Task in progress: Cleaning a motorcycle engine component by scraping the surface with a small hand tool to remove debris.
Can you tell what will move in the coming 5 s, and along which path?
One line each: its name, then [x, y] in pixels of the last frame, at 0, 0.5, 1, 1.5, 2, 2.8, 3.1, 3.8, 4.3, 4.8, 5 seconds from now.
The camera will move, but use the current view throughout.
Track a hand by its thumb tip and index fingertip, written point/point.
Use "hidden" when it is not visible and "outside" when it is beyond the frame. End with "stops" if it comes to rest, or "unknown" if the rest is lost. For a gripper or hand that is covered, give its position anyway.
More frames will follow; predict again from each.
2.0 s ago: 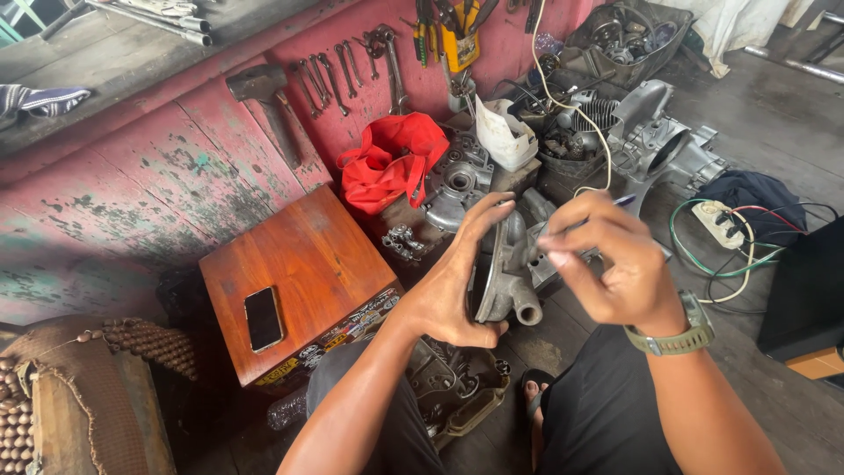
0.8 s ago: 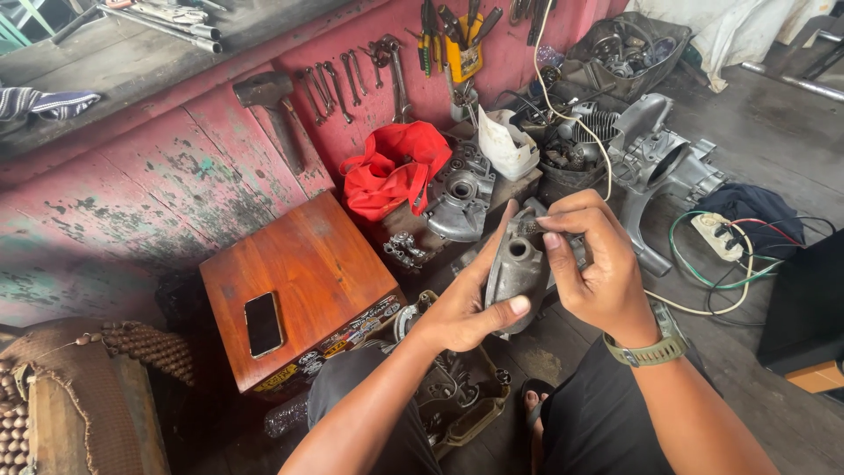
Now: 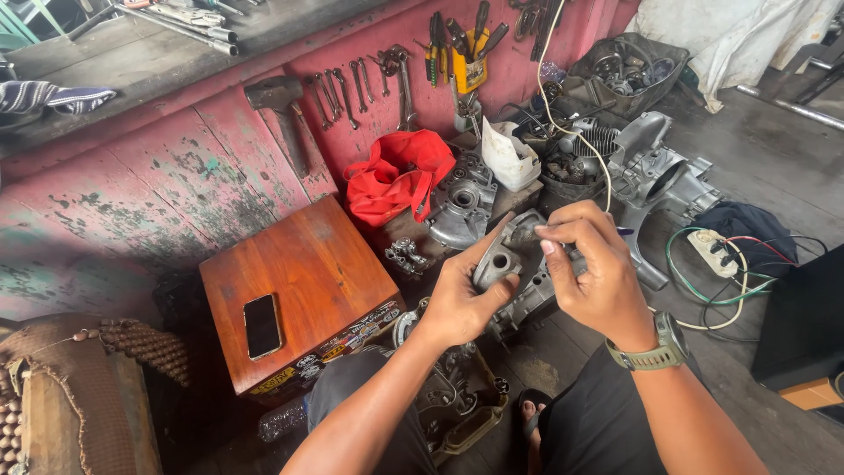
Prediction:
round gray metal engine cover: [509, 256] [514, 254] [517, 261] [512, 260] [513, 257] [516, 259] [514, 261] [512, 261] [505, 248] [498, 241] [495, 238]
small blue-handled brush: [531, 234] [537, 228] [575, 230] [593, 212] [610, 204] [618, 205] [620, 206] [605, 214] [591, 229] [574, 254] [585, 241]
left hand: [520, 280]/[514, 221] [524, 280]/[514, 222] [530, 286]/[509, 225] [523, 294]/[507, 237] [519, 292]/[506, 237] [526, 291]/[510, 229] [524, 290]/[509, 229] [524, 291]/[510, 228] [523, 284]/[507, 223] [507, 274]/[497, 220] [503, 274]/[492, 220]
right hand: [547, 236]/[540, 242] [558, 233]/[550, 236] [552, 239]/[542, 248] [546, 243]/[538, 249] [565, 236]/[551, 244] [567, 238]/[551, 249] [570, 236]/[553, 247] [550, 247]/[540, 252] [535, 258]/[525, 266] [545, 262]/[535, 268] [555, 250]/[547, 260]

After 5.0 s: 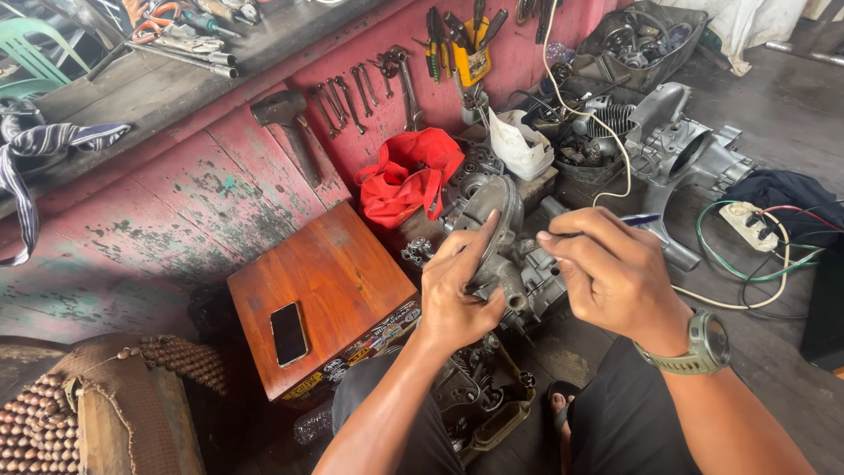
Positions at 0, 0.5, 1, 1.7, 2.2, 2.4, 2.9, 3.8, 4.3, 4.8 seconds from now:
round gray metal engine cover: [496, 235] [482, 225] [480, 222] [473, 221] [474, 221] [477, 226] [487, 232] [500, 246] [486, 235] [490, 243]
small blue-handled brush: [587, 231] [584, 219] [581, 221] [580, 219] [582, 216] [593, 209] [590, 213] [599, 225] [545, 218] [522, 239]
left hand: [507, 270]/[490, 217] [494, 276]/[498, 217] [491, 272]/[497, 216] [487, 268]/[500, 218] [489, 268]/[498, 217] [490, 266]/[499, 217] [495, 271]/[498, 215] [510, 272]/[497, 217] [506, 245]/[479, 229] [479, 224]/[479, 226]
right hand: [557, 243]/[550, 253] [543, 250]/[531, 261] [540, 250]/[529, 260] [545, 247]/[521, 267] [548, 250]/[517, 270] [563, 236]/[531, 254] [559, 239]/[523, 253] [555, 233]/[523, 240] [568, 221]/[546, 213] [545, 241]/[520, 234]

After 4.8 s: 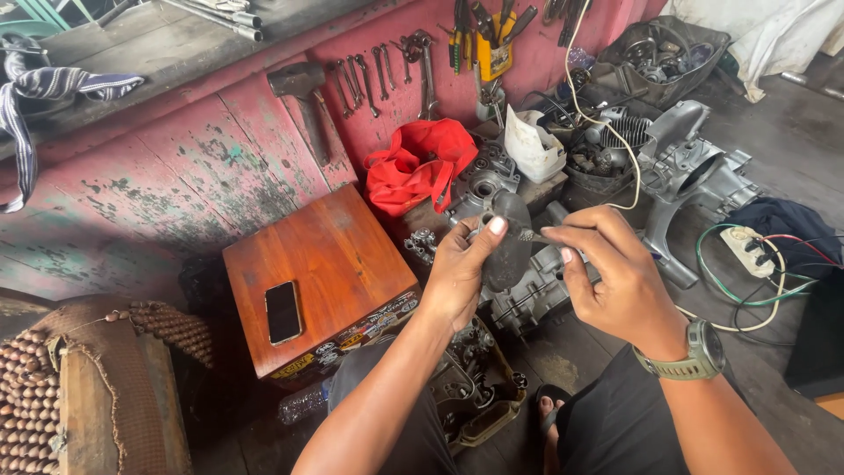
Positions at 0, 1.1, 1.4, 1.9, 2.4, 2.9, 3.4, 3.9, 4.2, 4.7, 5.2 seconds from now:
round gray metal engine cover: [508, 240] [494, 215] [505, 217] [508, 209] [511, 211] [501, 223] [505, 212] [510, 205] [503, 189] [499, 181] [491, 190]
small blue-handled brush: [547, 239] [565, 238] [559, 242] [561, 245] [584, 233] [593, 227] [584, 237] [614, 225] [607, 233] [584, 249] [580, 243]
left hand: [501, 219]/[497, 221] [498, 219]/[476, 230] [493, 226]/[485, 235] [488, 236]/[481, 230] [498, 238]/[492, 220] [490, 238]/[488, 222] [492, 249]/[491, 224] [493, 260]/[491, 210] [495, 272]/[482, 201] [485, 277]/[470, 189] [473, 257]/[465, 198]
right hand: [571, 242]/[546, 234] [550, 248]/[524, 250] [539, 242]/[524, 250] [540, 246]/[529, 259] [560, 238]/[551, 247] [567, 235]/[559, 242] [553, 245]/[541, 250] [583, 231]/[585, 247] [580, 241]/[569, 249] [565, 244]/[558, 269] [566, 242]/[554, 262]

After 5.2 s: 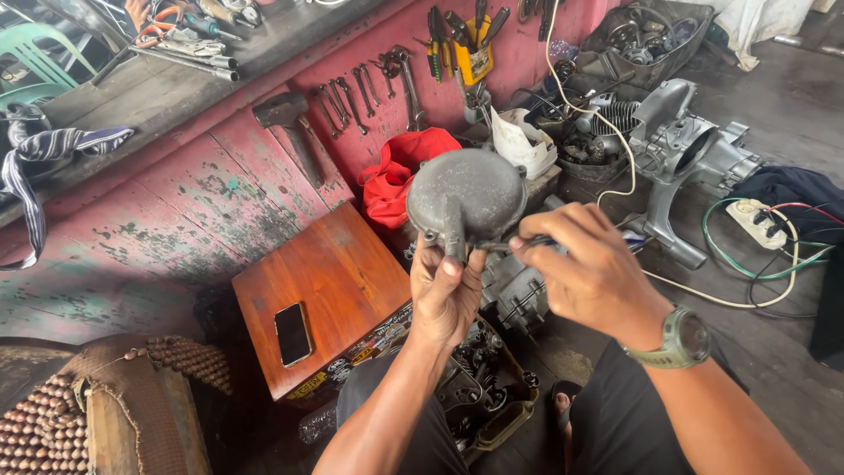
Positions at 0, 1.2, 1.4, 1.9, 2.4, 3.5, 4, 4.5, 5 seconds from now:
round gray metal engine cover: [466, 198] [490, 189] [474, 184] [500, 192] [500, 204] [507, 229] [490, 224] [499, 233] [499, 231]
small blue-handled brush: [551, 241] [551, 248] [566, 246] [549, 247] [596, 239] [562, 250] [592, 215] [575, 229] [573, 229]
left hand: [454, 265]/[443, 208] [444, 266]/[447, 190] [427, 264]/[428, 192] [444, 267]/[455, 189] [415, 251]/[463, 206] [435, 260]/[476, 203] [427, 280]/[461, 205] [466, 312]/[472, 212] [487, 310]/[479, 208]
right hand: [538, 242]/[528, 263] [520, 249]/[518, 268] [535, 248]/[535, 265] [518, 249]/[517, 264] [569, 249]/[565, 246] [531, 265]/[532, 275] [562, 231]/[569, 232] [551, 237]/[551, 249] [552, 236]/[552, 249]

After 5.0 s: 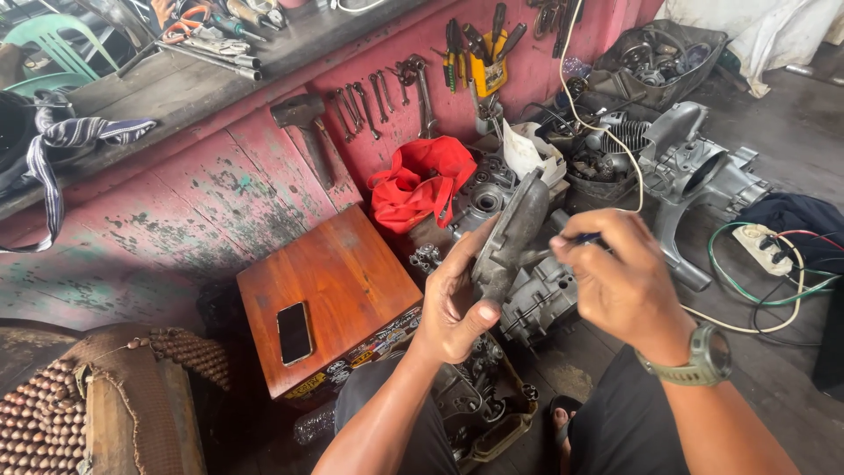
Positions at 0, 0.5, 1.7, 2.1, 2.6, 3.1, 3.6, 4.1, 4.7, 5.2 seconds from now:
small blue-handled brush: [584, 240] [570, 246] [556, 235] [538, 246] [540, 250] [538, 247] [525, 242] [525, 224] [514, 240] [533, 228]
left hand: [499, 314]/[493, 215] [520, 309]/[497, 216] [503, 315]/[505, 222] [497, 311]/[509, 224] [510, 318]/[511, 228] [500, 316]/[506, 228] [468, 291]/[492, 219] [458, 275]/[490, 209] stops
right hand: [563, 246]/[563, 259] [555, 253]/[554, 270] [574, 237]/[577, 252] [559, 256]/[554, 264] [556, 260]/[554, 268] [550, 257]/[550, 264] [535, 258]/[538, 257] [548, 258]/[532, 245] [534, 271]/[524, 264] [550, 263]/[541, 258]

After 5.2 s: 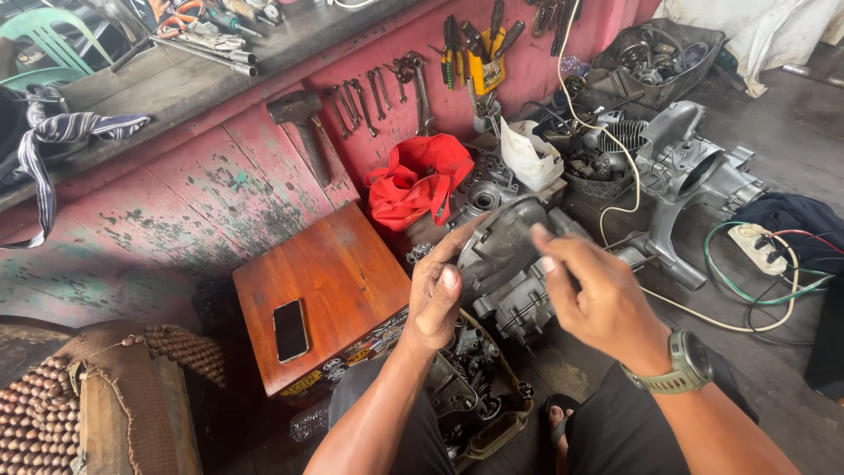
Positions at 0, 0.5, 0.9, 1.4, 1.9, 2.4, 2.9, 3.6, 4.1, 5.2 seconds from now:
small blue-handled brush: [530, 227] [539, 220] [525, 234] [539, 224] [526, 235] [513, 250] [529, 243] [504, 259] [562, 228] [567, 245]
left hand: [456, 270]/[486, 211] [455, 271]/[485, 211] [455, 269]/[485, 211] [454, 271]/[486, 210] [452, 267]/[484, 210] [445, 268]/[482, 212] [415, 259]/[465, 210] [400, 250]/[461, 209] [400, 247]/[460, 210] [435, 263]/[484, 218]
right hand: [547, 263]/[538, 257] [559, 249]/[546, 243] [546, 267]/[534, 263] [558, 253]/[550, 248] [555, 265]/[544, 256] [543, 279]/[526, 275] [555, 275]/[548, 267] [530, 284]/[522, 283] [574, 236]/[573, 234] [552, 249]/[554, 259]

